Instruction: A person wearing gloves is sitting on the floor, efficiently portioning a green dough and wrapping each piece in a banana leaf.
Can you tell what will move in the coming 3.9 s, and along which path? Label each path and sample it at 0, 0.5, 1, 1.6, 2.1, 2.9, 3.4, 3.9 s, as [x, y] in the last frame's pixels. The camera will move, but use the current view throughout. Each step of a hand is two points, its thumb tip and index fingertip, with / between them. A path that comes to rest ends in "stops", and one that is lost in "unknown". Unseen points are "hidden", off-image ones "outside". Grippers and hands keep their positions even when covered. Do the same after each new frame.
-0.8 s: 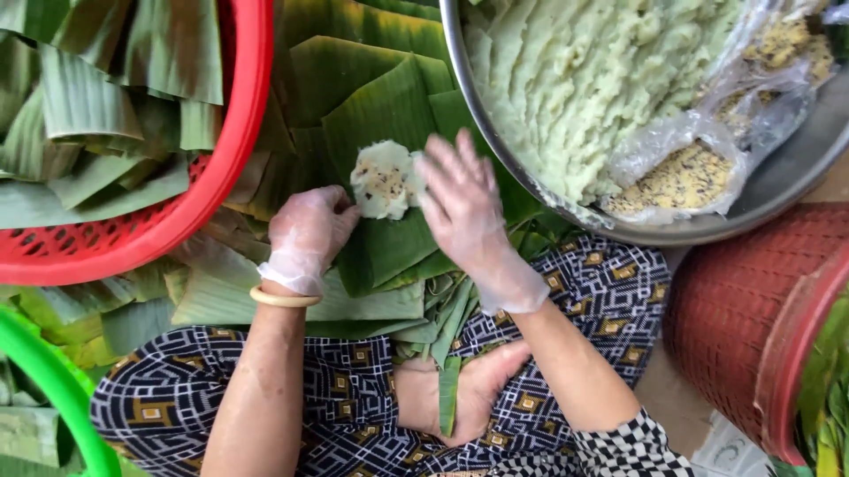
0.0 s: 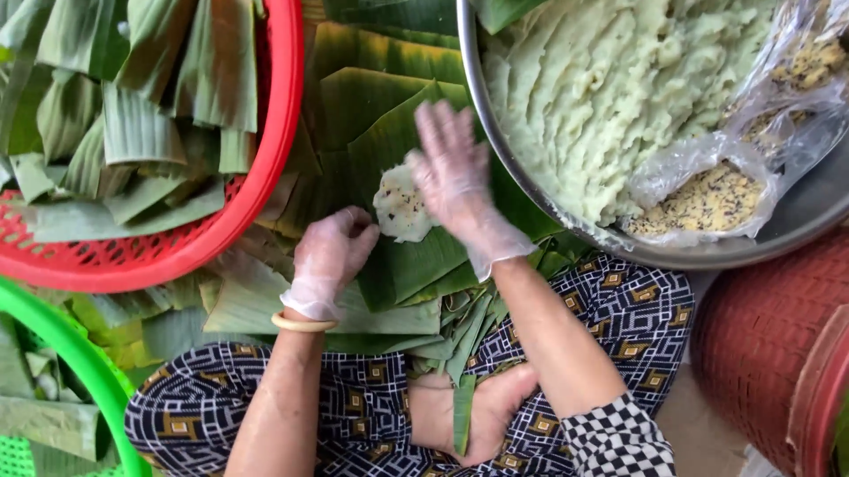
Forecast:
banana leaf wrapper: [402, 192] [406, 223] [410, 199] [424, 181] [418, 182] [416, 224] [417, 244] [421, 244]
left hand: [374, 235]/[369, 228] [372, 235]/[366, 232] [411, 311]/[410, 275] [440, 202]/[441, 162] [418, 191]/[414, 152] [381, 231]/[369, 216] [356, 264]/[346, 243] [378, 280]/[368, 276]
right hand: [401, 160]/[414, 111] [346, 181]/[353, 125] [457, 301]/[442, 251] [446, 228]/[460, 229] [418, 157]/[409, 120] [422, 243]/[422, 236] [367, 206]/[374, 159] [370, 205]/[373, 160]

